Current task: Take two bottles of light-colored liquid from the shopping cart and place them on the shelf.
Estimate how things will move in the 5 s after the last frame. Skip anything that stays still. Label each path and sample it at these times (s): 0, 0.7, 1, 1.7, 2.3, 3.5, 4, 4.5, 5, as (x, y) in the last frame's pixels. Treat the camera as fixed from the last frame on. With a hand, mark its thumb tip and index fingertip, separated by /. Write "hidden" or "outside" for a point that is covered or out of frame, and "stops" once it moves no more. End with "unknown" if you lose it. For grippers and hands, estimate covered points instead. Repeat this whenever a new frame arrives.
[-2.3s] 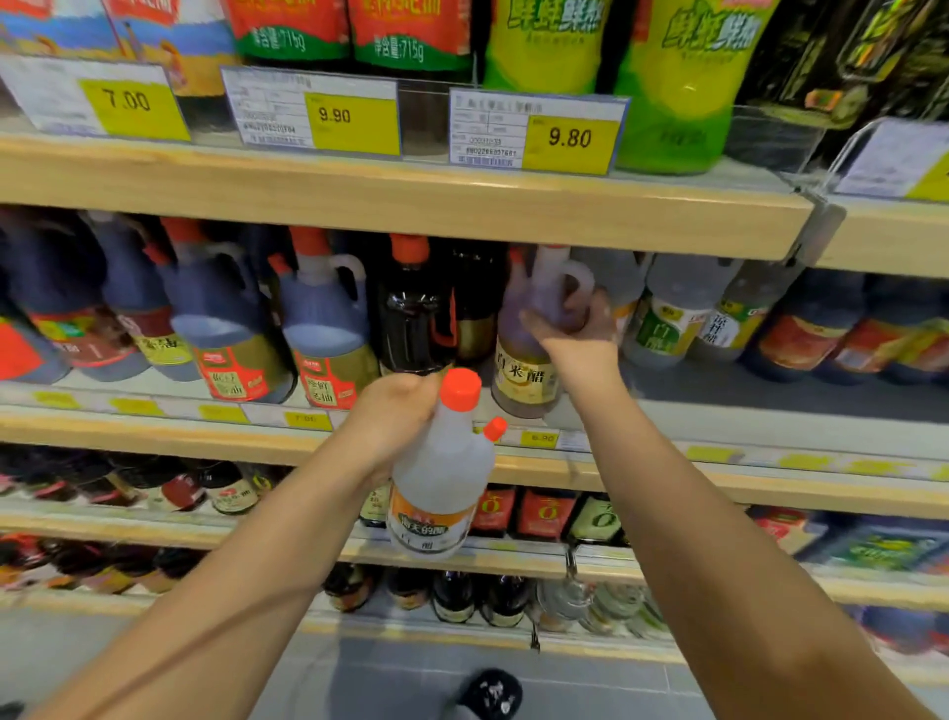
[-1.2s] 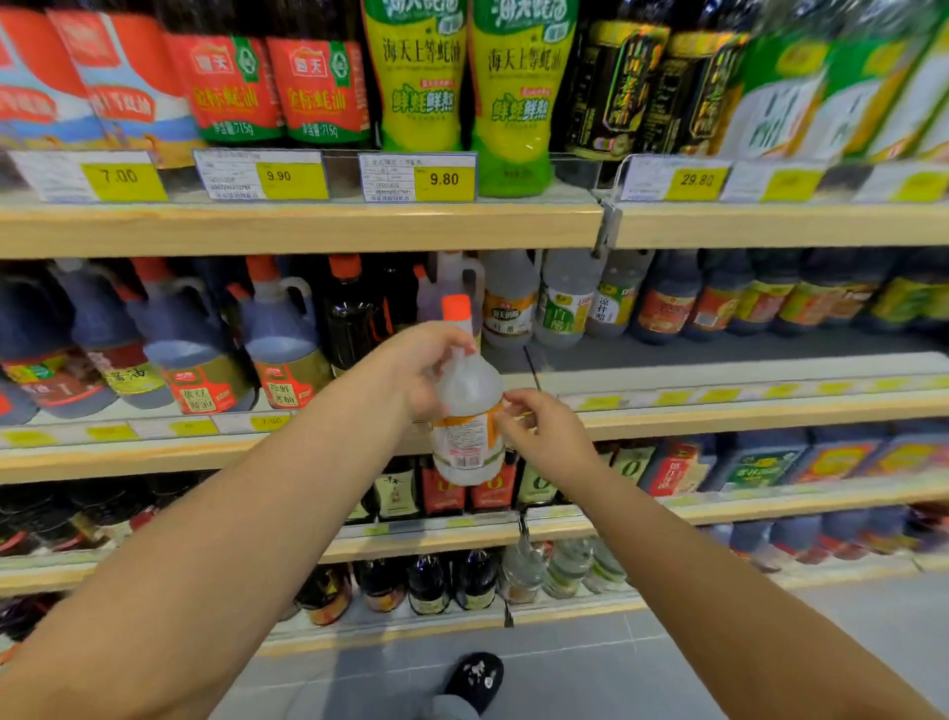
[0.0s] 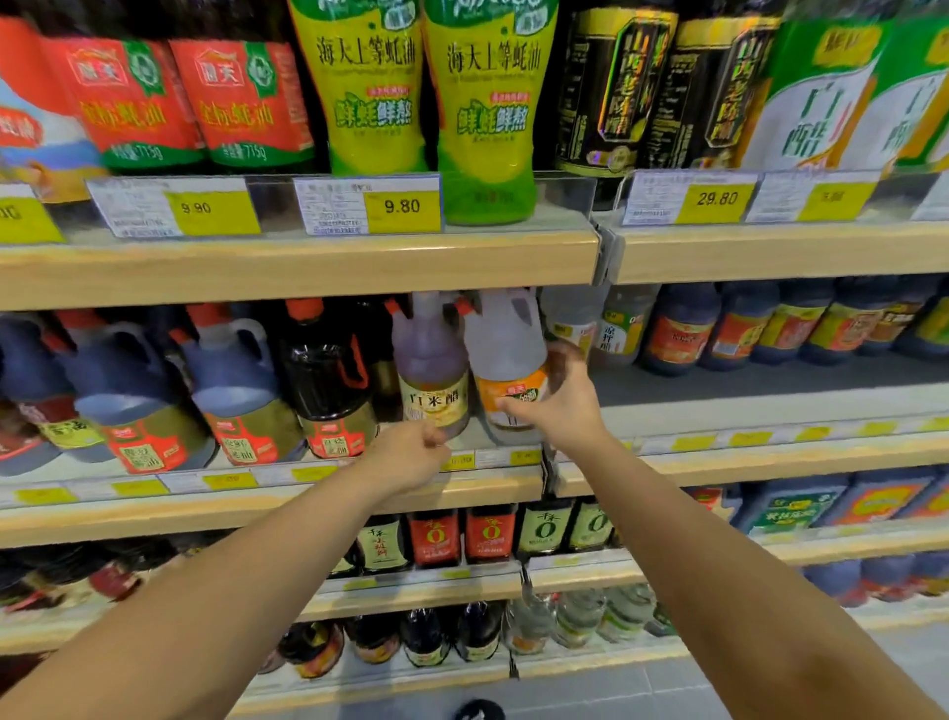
left hand: (447, 446)/(448, 439) (435, 460)/(446, 456) (263, 589)/(293, 578) outside outside outside outside unknown
right hand: (499, 404)/(544, 351) (510, 477)/(519, 452) (369, 633)/(378, 637) outside outside outside outside outside outside

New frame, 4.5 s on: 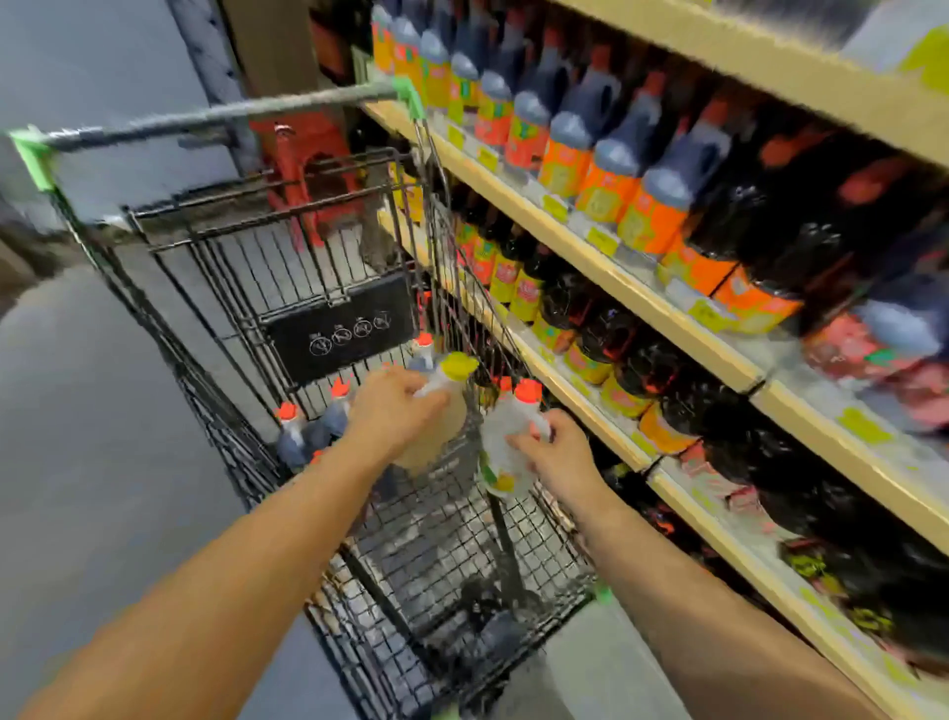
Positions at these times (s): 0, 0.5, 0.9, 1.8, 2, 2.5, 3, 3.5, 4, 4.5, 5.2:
clear jug with red cap and green label: (510, 442) (808, 714) outside hidden hidden hidden hidden hidden hidden hidden hidden
pale jug with yellow cap: (434, 416) (709, 637) outside hidden hidden hidden hidden hidden hidden hidden hidden
left hand: (445, 390)/(426, 413) (787, 628)/(778, 645) outside unknown
right hand: (511, 442)/(530, 447) (850, 699)/(879, 705) outside unknown

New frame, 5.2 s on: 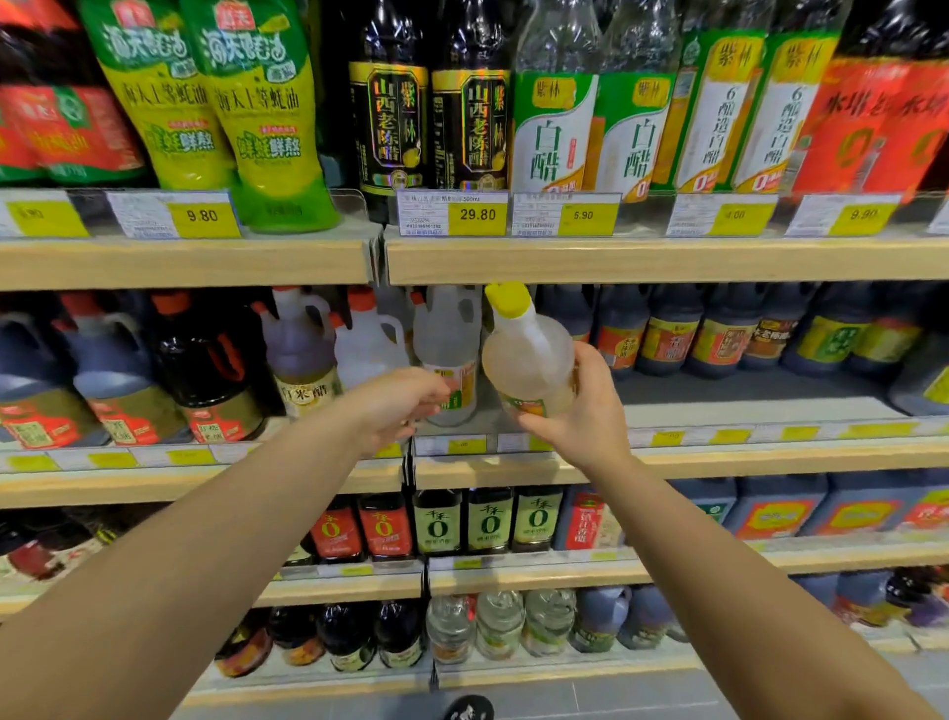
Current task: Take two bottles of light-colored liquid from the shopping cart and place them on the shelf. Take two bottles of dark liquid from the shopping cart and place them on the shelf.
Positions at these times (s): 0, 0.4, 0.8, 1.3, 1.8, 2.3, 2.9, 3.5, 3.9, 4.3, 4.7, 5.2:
left hand: (448, 389)/(464, 388) (453, 406)/(459, 402) (475, 419)/(480, 415) (479, 432)/(483, 425) (381, 535)/(394, 525) outside unknown
right hand: (513, 410)/(554, 345) (503, 410)/(531, 378) (503, 415)/(517, 387) (494, 397)/(533, 378) (455, 517)/(462, 508) outside outside outside outside outside outside outside

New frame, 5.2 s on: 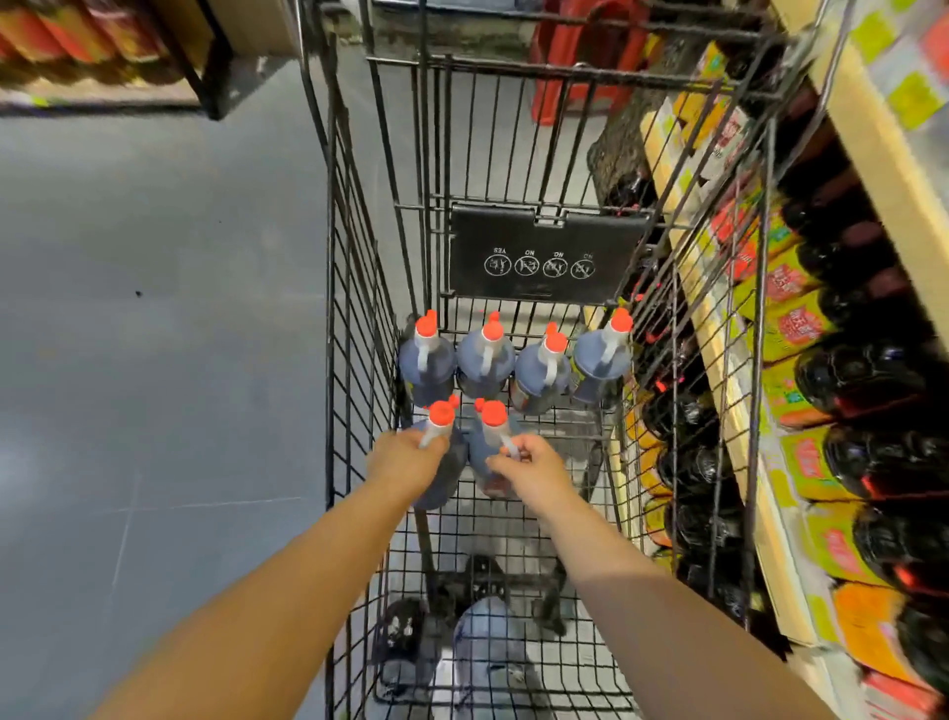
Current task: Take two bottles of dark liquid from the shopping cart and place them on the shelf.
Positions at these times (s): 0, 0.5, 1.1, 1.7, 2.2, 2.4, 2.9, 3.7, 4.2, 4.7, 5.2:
dark jug with red-orange label: (494, 447) (592, 654) hidden hidden hidden hidden hidden hidden hidden hidden hidden
dark jug with red and yellow label: (437, 457) (481, 608) hidden hidden hidden hidden hidden hidden hidden hidden hidden
left hand: (441, 429)/(436, 452) (588, 654)/(540, 623) unknown
right hand: (489, 462)/(502, 457) (600, 703)/outside unknown

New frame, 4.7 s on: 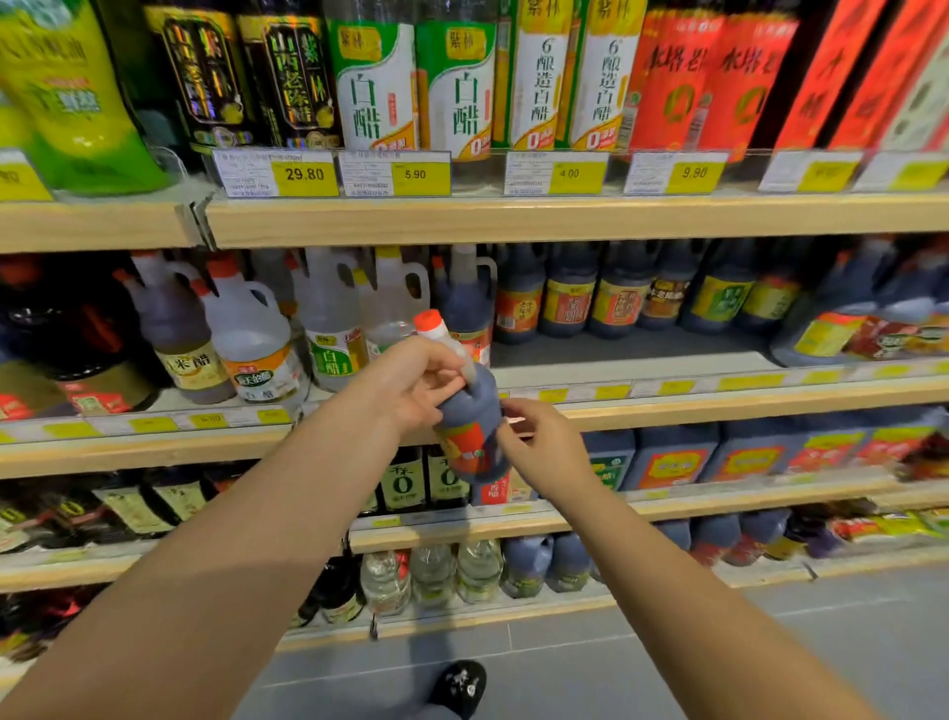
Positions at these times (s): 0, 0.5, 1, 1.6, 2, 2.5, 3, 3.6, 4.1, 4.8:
dark jug with red and yellow label: (466, 408) (537, 380) (551, 310) (530, 324) stops
left hand: (463, 372)/(475, 358) (519, 354)/(534, 357) (470, 377)/(474, 360) (475, 394)/(474, 384) (396, 528)/(406, 514) outside unknown
right hand: (494, 425)/(494, 409) (514, 442)/(557, 394) (521, 356)/(550, 320) (524, 376)/(541, 347) (475, 506)/(485, 506) outside outside outside outside outside

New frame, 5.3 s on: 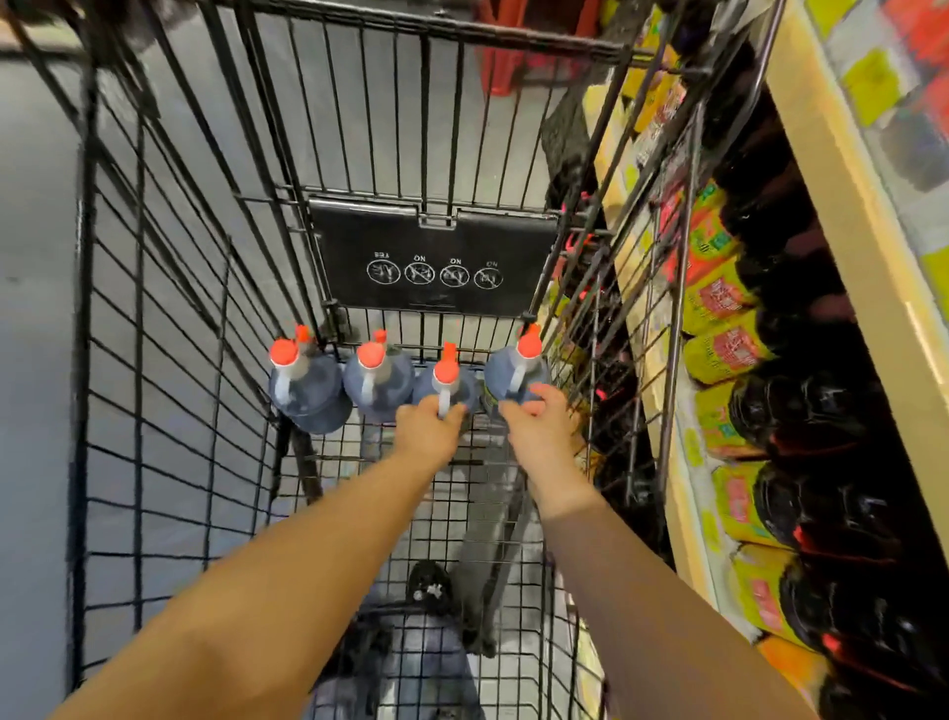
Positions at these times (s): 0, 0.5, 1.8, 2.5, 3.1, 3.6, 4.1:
dark jug with maroon and yellow label: (517, 377) (488, 438) hidden hidden hidden hidden hidden
dark jug with red cap: (446, 389) (389, 464) hidden hidden hidden hidden hidden
left hand: (458, 402)/(447, 417) (410, 452)/(391, 478) unknown
right hand: (503, 405)/(516, 397) (479, 441)/(497, 452) unknown

